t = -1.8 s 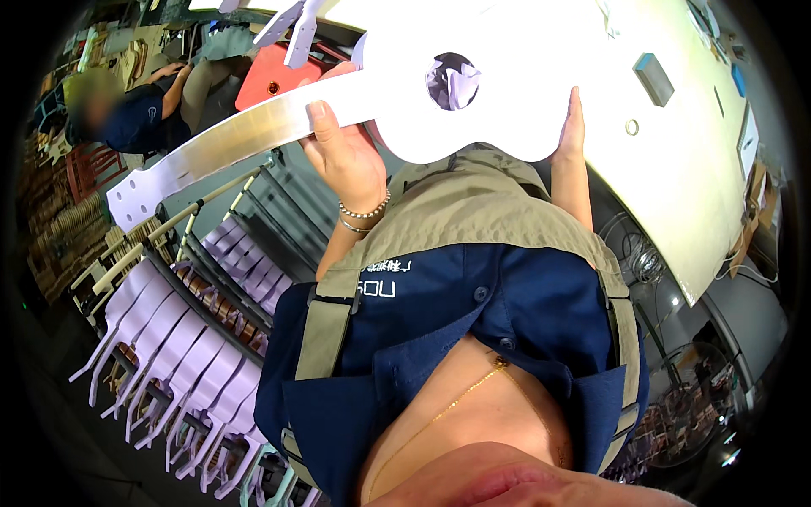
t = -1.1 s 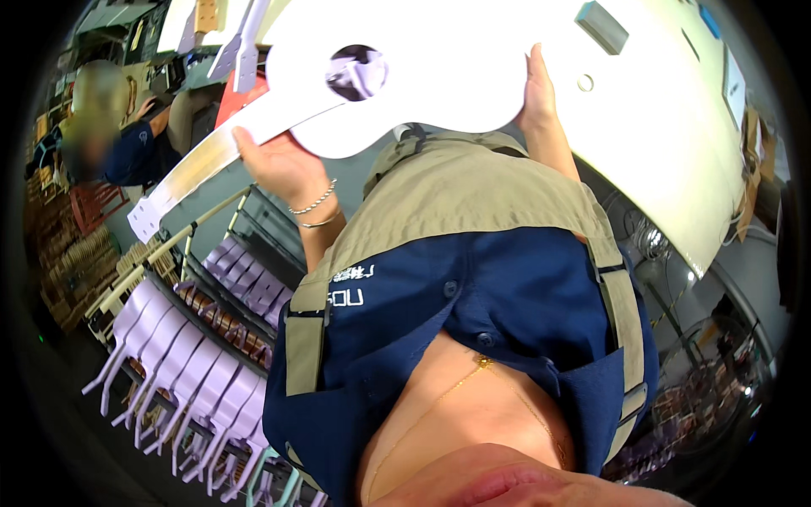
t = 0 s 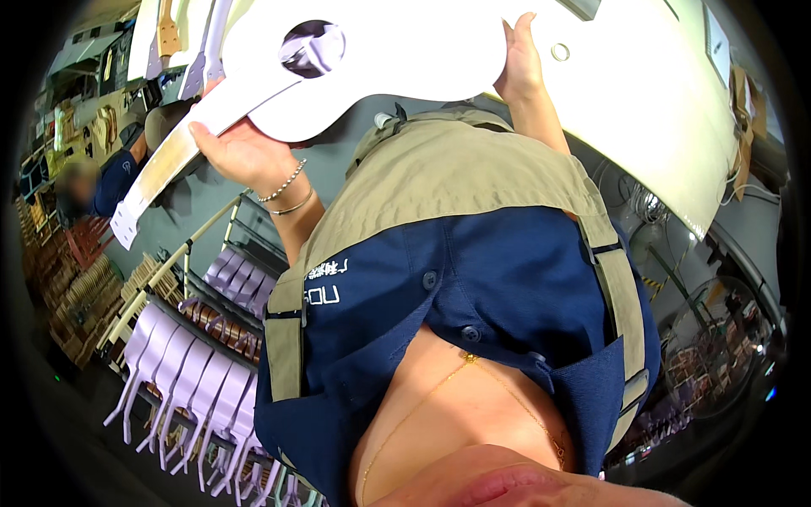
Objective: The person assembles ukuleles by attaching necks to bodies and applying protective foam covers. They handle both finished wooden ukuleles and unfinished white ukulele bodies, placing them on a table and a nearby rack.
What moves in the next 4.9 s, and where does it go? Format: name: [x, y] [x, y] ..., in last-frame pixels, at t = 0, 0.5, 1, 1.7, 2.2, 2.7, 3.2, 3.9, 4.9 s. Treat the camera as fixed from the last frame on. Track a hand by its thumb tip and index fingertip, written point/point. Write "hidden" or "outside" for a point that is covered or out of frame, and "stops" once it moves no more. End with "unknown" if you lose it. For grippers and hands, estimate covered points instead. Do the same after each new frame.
lavender ukulele: [304, 57] [288, 56] [293, 51] [286, 50] [276, 50] [276, 48] [287, 67] [331, 54] outside
left hand: [190, 131]/[210, 86] [182, 139]/[201, 94] [175, 137]/[194, 91] [174, 143]/[189, 96] [168, 144]/[181, 98] [164, 147]/[174, 102] [173, 143]/[188, 93] [246, 143]/[196, 69] [536, 11]/outside
right hand: [535, 15]/[474, 4] [447, 67]/outside [511, 30]/[490, 4] [475, 45]/[486, 13] [470, 50]/[487, 0] [472, 44]/[490, 1] [524, 34]/[472, 15] [472, 53]/[468, 33] [457, 84]/[476, 85]

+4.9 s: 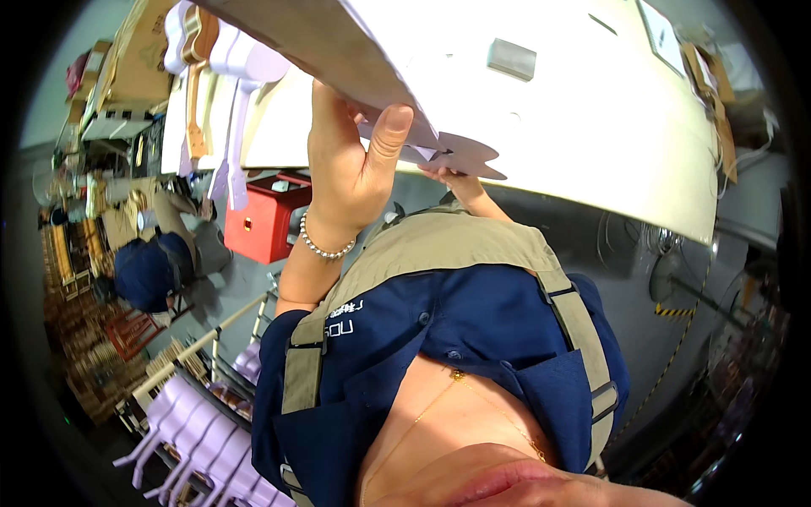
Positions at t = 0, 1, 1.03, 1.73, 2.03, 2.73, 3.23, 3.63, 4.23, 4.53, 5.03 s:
lavender ukulele: [399, 95] [327, 179] [325, 185] [326, 181] [320, 180] [356, 117] [403, 90] [429, 81] [331, 119] [326, 136] [320, 137]
left hand: [404, 110]/[374, 65] [248, 211]/[266, 186] [249, 216]/[270, 189] [276, 220]/[283, 207] [235, 196]/[240, 189] [302, 114]/[278, 78] [411, 36]/[393, 20] [438, 37]/[414, 21] [241, 108]/[252, 95] [238, 134]/[247, 117] [227, 166]/[244, 147]
right hand: [435, 173]/[452, 169] [438, 169]/[453, 113] [432, 171]/[447, 107] [444, 144]/[421, 92] [424, 164]/[439, 88] [424, 144]/[440, 72] [453, 110]/[468, 69] [459, 112]/[469, 77] [479, 115]/[463, 117] [475, 119]/[452, 117] [476, 111]/[449, 102]

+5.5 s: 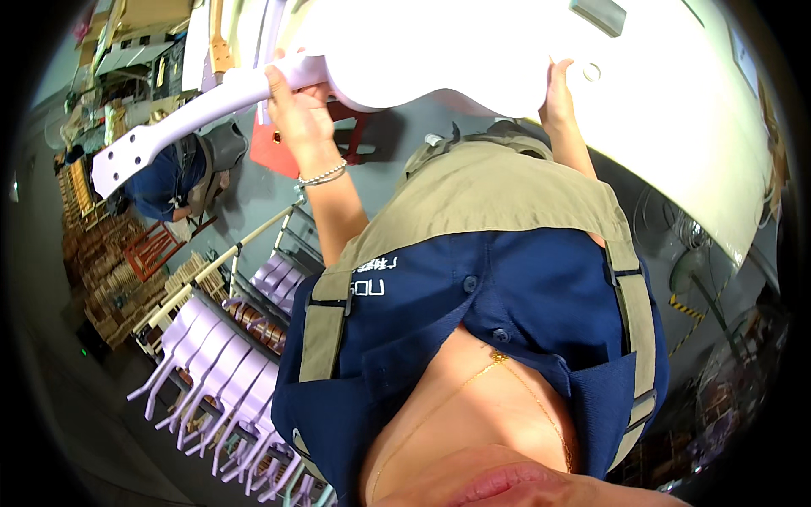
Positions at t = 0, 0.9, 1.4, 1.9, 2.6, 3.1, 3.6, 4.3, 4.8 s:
lavender ukulele: [380, 57] [448, 48] [448, 38] [382, 65] [277, 144] [315, 84] [316, 78] [335, 78] [355, 60]
small roll of tape: [590, 72] [590, 72] [590, 72] [590, 72] [590, 72] [590, 72] [590, 72] [584, 68] [548, 67]
left hand: [265, 71]/[283, 54] [290, 62]/[279, 28] [276, 73]/[285, 29] [213, 134]/[209, 80] [189, 133]/[167, 133] [178, 179]/[194, 162] [183, 163]/[198, 150] [224, 138]/[236, 128] [280, 125]/[286, 118]
right hand: [571, 58]/[532, 46] [580, 70]/[564, 51] [592, 64]/[554, 52] [532, 59]/[487, 70] [497, 59]/[458, 78] [529, 57]/[485, 31] [511, 61]/[491, 27] [572, 68]/[586, 69] [550, 79]/[550, 78]

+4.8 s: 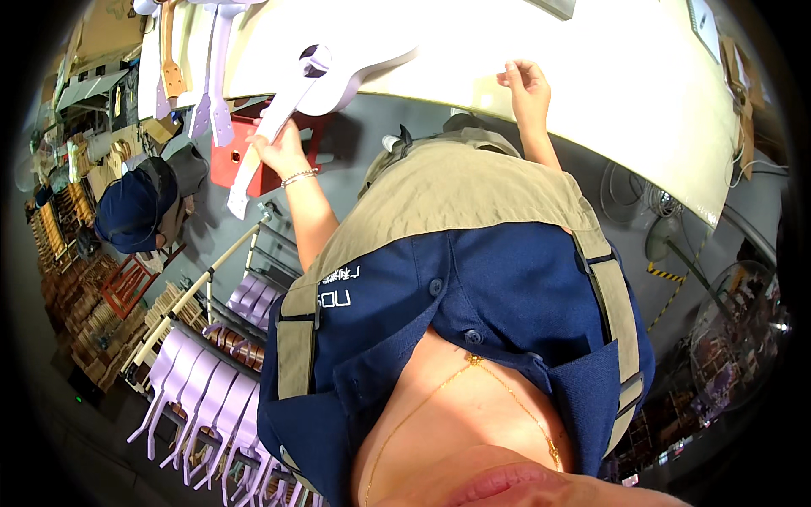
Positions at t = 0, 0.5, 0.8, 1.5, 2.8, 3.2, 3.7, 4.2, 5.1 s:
lavender ukulele: [313, 66] [329, 55] [329, 55] [329, 55] [338, 53] [330, 56] [308, 83] [288, 104] outside
small roll of tape: [506, 53] [451, 60] [434, 74] [469, 81] hidden [527, 49] stops
left hand: [242, 138]/[248, 130] [381, 96]/[381, 93] [419, 82]/[409, 76] [417, 80]/[408, 78] [292, 120]/[317, 109] [248, 145]/[265, 120] [218, 195]/[222, 158] [232, 180]/[235, 171] outside
right hand: [508, 65]/[508, 64] [460, 75]/[454, 69] [447, 86]/[445, 72] [469, 63]/[467, 63] outside outside [491, 14]/[441, 15] [472, 18]/[425, 20] [560, 42]/[529, 35]

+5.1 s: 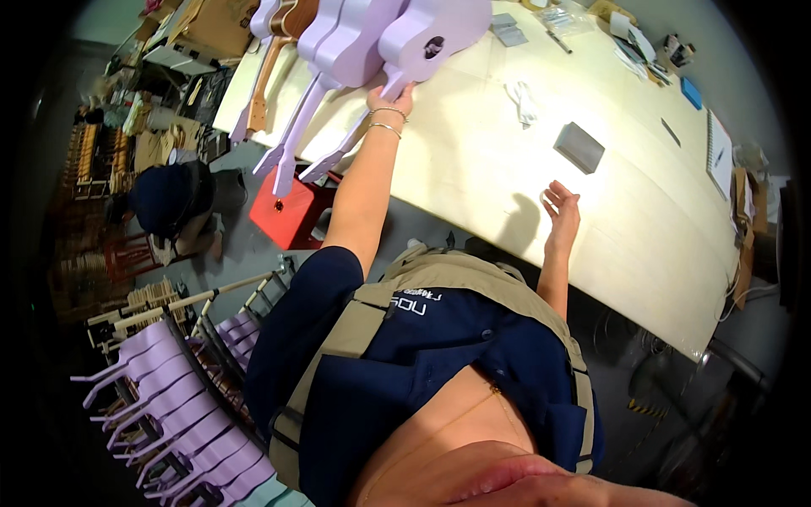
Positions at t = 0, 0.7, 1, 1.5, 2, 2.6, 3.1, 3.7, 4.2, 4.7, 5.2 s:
lavender ukulele: [416, 51] [325, 183] stops
lavender ukulele: [342, 57] [359, 55] [329, 48] [338, 165] [370, 211] [372, 204] [385, 206] [392, 206] [384, 209] [389, 208] [400, 199]
left hand: [380, 86]/[396, 81] [307, 87]/[334, 79] [276, 80]/[304, 62] [235, 184]/[248, 172] [260, 223]/[276, 213] [257, 210]/[269, 205] [266, 210]/[288, 191] [274, 213]/[293, 192] [263, 196]/[279, 178] [283, 194]/[297, 183] [281, 185]/[298, 171]
right hand: [578, 195]/[555, 184] [552, 200]/[535, 195] [525, 201]/[510, 198] [527, 158]/[487, 146] [518, 179]/[483, 173] [527, 176]/[487, 169] [542, 186]/[502, 176] [539, 187]/[505, 178] [503, 196]/[496, 189] [499, 195]/[491, 198] [519, 194]/[518, 189]

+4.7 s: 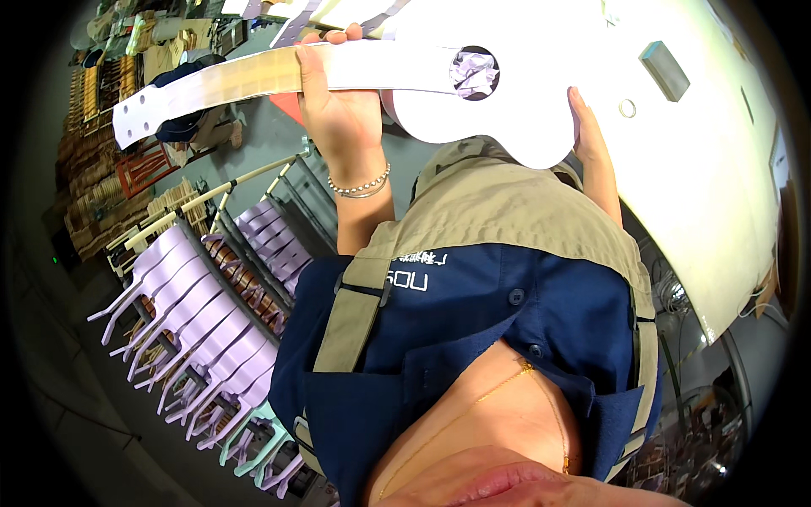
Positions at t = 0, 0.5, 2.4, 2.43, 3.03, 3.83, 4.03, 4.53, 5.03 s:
lavender ukulele: [446, 71] [451, 64] [459, 96] [454, 97] [460, 102] [456, 73] [460, 73] [483, 63] [505, 46]
small roll of tape: [626, 108] [626, 108] [488, 63] [484, 36] [616, 94] [656, 124] stops
left hand: [295, 54]/[316, 40] [294, 48]/[319, 31] [402, 98]/[400, 98] [403, 100]/[401, 98] [394, 101]/[379, 74] [322, 69]/[268, 78] [271, 73]/[295, 39] [337, 84]/outside outside
right hand: [570, 88]/[555, 90] [592, 93]/[589, 88] [470, 98]/[481, 47] [466, 102]/[476, 49] [472, 58]/[479, 59] [652, 122]/[664, 114] [622, 127]/[638, 111] [540, 119]/[548, 100] [594, 111]/[604, 102]

